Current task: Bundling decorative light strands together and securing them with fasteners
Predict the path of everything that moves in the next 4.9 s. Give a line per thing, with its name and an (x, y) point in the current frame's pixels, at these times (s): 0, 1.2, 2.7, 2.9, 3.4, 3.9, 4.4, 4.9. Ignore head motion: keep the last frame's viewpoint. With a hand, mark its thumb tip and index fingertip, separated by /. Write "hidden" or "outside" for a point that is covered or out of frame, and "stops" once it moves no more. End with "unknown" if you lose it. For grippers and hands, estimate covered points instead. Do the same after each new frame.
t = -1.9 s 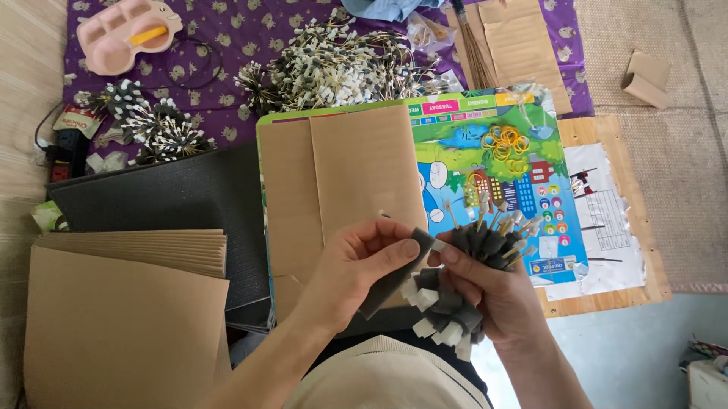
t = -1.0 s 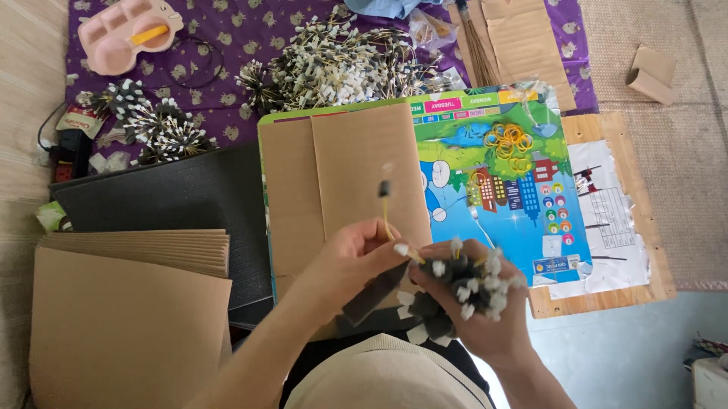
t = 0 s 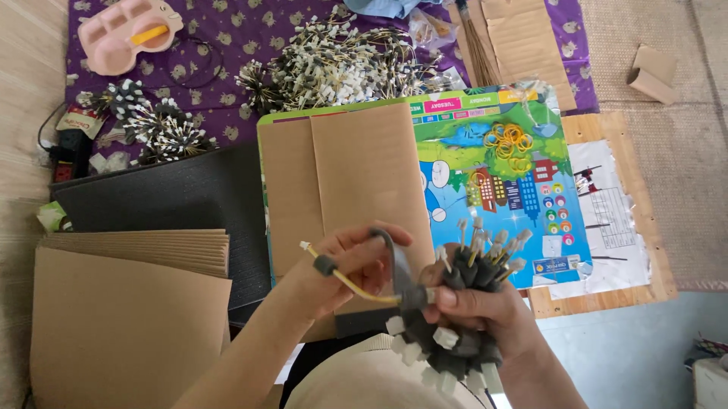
small bundle of foam-wrapped wires: (463, 312) (454, 282) (462, 286) (459, 286) (446, 288) (436, 306) (440, 301) (435, 264)
creased brown backing sheet: (346, 209) (346, 209) (346, 209) (346, 209) (346, 209) (353, 212) (354, 210) (357, 190)
single yellow wire with connectors: (355, 287) (352, 272) (344, 263) (339, 260) hidden hidden hidden hidden
left hand: (387, 244)/(406, 245) (411, 278)/(405, 265) (415, 280)/(421, 246) (405, 273)/(406, 276) (415, 296)/(422, 306) (384, 322)/(396, 302) (381, 320)/(394, 309) (383, 284)/(382, 276)
right hand: (443, 297)/(436, 289) (421, 253)/(430, 253) (426, 251)/(443, 272) (431, 250)/(417, 249) (421, 260)/(392, 243) (406, 299)/(420, 300) (416, 294)/(421, 289) (407, 254)/(408, 255)

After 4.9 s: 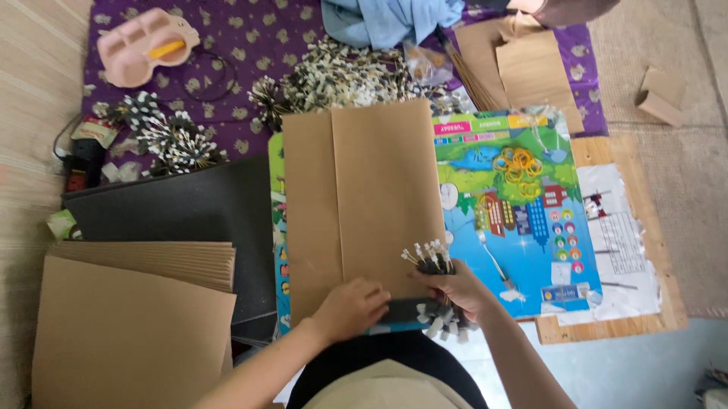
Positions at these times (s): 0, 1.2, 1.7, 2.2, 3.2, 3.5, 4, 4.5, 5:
small bundle of foam-wrapped wires: (440, 289) hidden hidden (411, 244) (545, 325) (543, 320) (498, 342) (475, 331) (520, 362)
large bunch of yellow wires with white connectors: (339, 91) (354, 92) (355, 77) outside (497, 215) (489, 215) (483, 212) stops
single yellow wire with connectors: (495, 262) (495, 262) (495, 262) (495, 262) (495, 262) (495, 262) (489, 276) (482, 290) (475, 307)
left hand: (387, 307)/(386, 298) (345, 129)/(336, 92) (348, 105)/(341, 77) outside (491, 240)/(532, 201) (482, 234)/(517, 193) (480, 265)/(474, 275) (465, 312)/(465, 308) (454, 302)/(449, 308)

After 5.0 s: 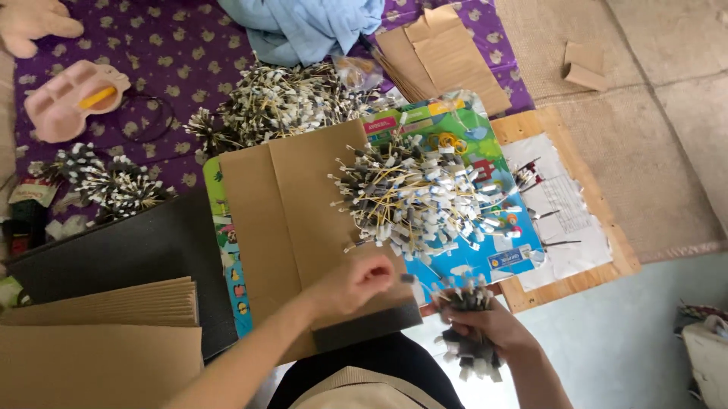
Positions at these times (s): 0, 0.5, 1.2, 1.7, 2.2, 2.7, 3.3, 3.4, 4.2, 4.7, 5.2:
small bundle of foam-wrapped wires: (471, 327) (419, 317) (404, 293) (408, 320) (408, 324) (406, 325) (399, 333) (396, 335) (381, 346) (390, 342) (396, 354)
dark gray foam strip: hidden hidden hidden hidden (374, 328) (369, 327) (325, 342) (322, 345) (317, 347) (336, 319) (333, 308)
single yellow wire with connectors: (419, 284) (347, 252) (365, 272) (364, 290) (367, 274) (366, 273) (345, 257) (337, 261) (299, 285) (306, 271) (295, 327)
left hand: (392, 281)/(389, 288) (321, 279)/(322, 280) (348, 265)/(348, 269) (345, 287)/(346, 286) (369, 331)/(366, 320) (361, 341)/(358, 326) (330, 312)/(327, 269) (336, 311)/(331, 263) (330, 313)/(310, 298) (328, 342)/(337, 337) (312, 287)/(327, 272)
right hand: (447, 316)/(438, 299) (397, 296)/(392, 297) (377, 275)/(389, 279) (382, 303)/(387, 309) (386, 301)/(391, 301) (387, 300)/(390, 299) (379, 301)/(376, 306) (374, 303)/(373, 300) (350, 320)/(362, 323) (363, 312)/(365, 303) (359, 335)/(369, 329)

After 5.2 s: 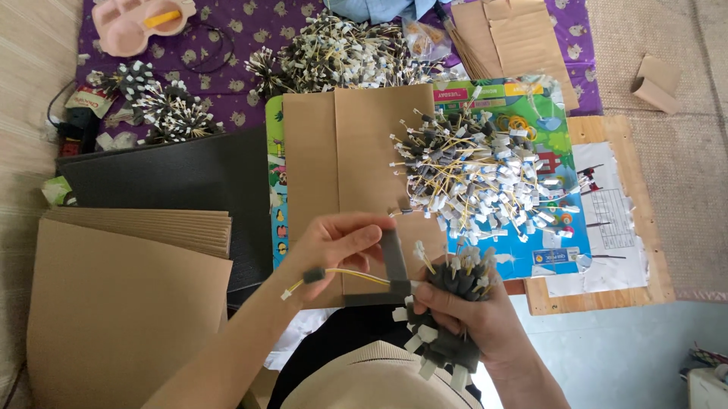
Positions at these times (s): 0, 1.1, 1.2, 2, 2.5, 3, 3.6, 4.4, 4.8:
small bundle of foam-wrapped wires: (453, 315) (455, 291) (448, 291) (437, 302) (443, 306) (447, 317) (440, 304) (524, 219) (469, 261)
dark gray foam strip: (394, 259) (411, 243) (401, 245) (393, 263) hidden hidden hidden hidden hidden
dark gray foam strip: hidden hidden hidden hidden hidden (397, 295) (298, 271) (329, 256) (361, 265)
single yellow wire with connectors: (346, 272) (360, 211) (348, 227) (337, 248) hidden hidden hidden hidden hidden
left hand: (378, 233)/(392, 224) (390, 252)/(401, 235) (401, 272)/(403, 218) (400, 276)/(396, 248) (428, 304)/(403, 339) (386, 306)/(393, 284) (265, 231)/(310, 241) (331, 256)/(338, 229) (375, 260)/(378, 247)
right hand: (417, 289)/(427, 286) (432, 258)/(432, 255) (421, 264)/(432, 251) (413, 262)/(412, 274) (421, 288)/(404, 251) (429, 312)/(434, 308) (419, 292)/(429, 292) (491, 211)/(504, 207) (436, 248)/(447, 254)

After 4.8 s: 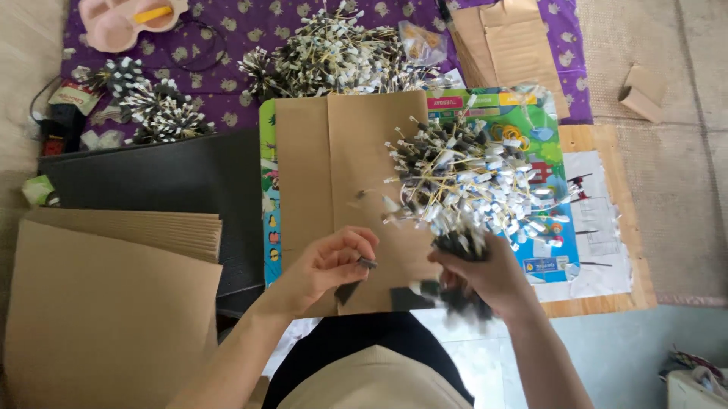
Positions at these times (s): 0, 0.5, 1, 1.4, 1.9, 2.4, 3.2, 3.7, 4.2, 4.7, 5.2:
small bundle of foam-wrapped wires: (463, 275) (461, 291) (457, 297) (446, 301) (452, 303) (458, 307) (445, 315) (454, 300) (455, 307) (455, 325) (455, 320)
dark gray foam strip: (355, 278) (408, 263) (413, 263) (402, 277) (409, 256) (417, 270) (396, 265) (413, 260) (410, 265) (404, 289) (408, 282)
single yellow wire with connectors: hidden hidden hidden hidden (371, 244) (383, 262) (380, 296) (372, 253) (376, 253) (383, 286) (381, 291)
single yellow wire with connectors: (375, 198) (359, 198) stops
left hand: (369, 274)/(372, 260) (417, 272)/(409, 225) (424, 259)/(409, 234) (417, 246)/(384, 256) (405, 267)/(410, 261) (380, 278)/(405, 272) (396, 226)/(399, 198) (416, 292)/(414, 275) (410, 290)/(409, 276) (401, 253)/(413, 247) (405, 261)/(407, 233)
right hand: (430, 261)/(441, 267) (427, 264)/(437, 261) (431, 269)/(439, 263) (421, 274)/(432, 264) (440, 260)/(435, 267) (435, 273)/(440, 280) (417, 286)/(427, 287) (433, 260)/(436, 272) (432, 266)/(439, 282) (421, 308)/(437, 289) (428, 288)/(436, 283)

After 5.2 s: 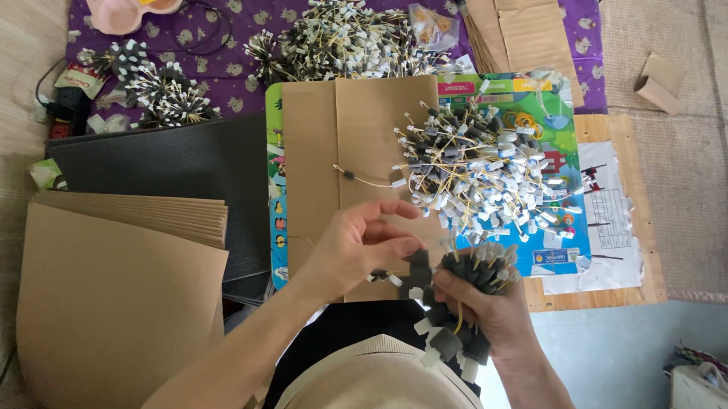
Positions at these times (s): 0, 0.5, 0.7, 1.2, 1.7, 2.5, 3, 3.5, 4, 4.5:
small bundle of foam-wrapped wires: (464, 307) (472, 303) (466, 302) (461, 295) (482, 282) (471, 285) (443, 300) (472, 295) (468, 300) (452, 274)
dark gray foam strip: (419, 267) (433, 269) (436, 268) (425, 259) (457, 243) (452, 234) hidden hidden hidden hidden
single yellow wire with connectors: (389, 276) (386, 263) (384, 257) (381, 242) (420, 242) hidden hidden hidden hidden hidden
single yellow wire with connectors: hidden hidden hidden hidden hidden (367, 227) (344, 229) (354, 227) (408, 277) (407, 238)
left hand: (416, 245)/(418, 218) (434, 285)/(438, 254) (427, 275)/(428, 258) (422, 271)/(434, 248) (390, 242)/(399, 229) (386, 233)/(394, 233) (441, 268)/(435, 256) (375, 230)/(372, 227) (421, 264)/(418, 268) (415, 308)/(409, 284)
right hand: (437, 274)/(446, 269) (450, 260)/(455, 271) (448, 260)/(451, 265) (443, 253)/(443, 252) (471, 242)/(474, 249) (459, 257)/(455, 252) (420, 280)/(420, 266) (456, 277)/(461, 259) (440, 287)/(447, 279) (435, 250)/(426, 247)

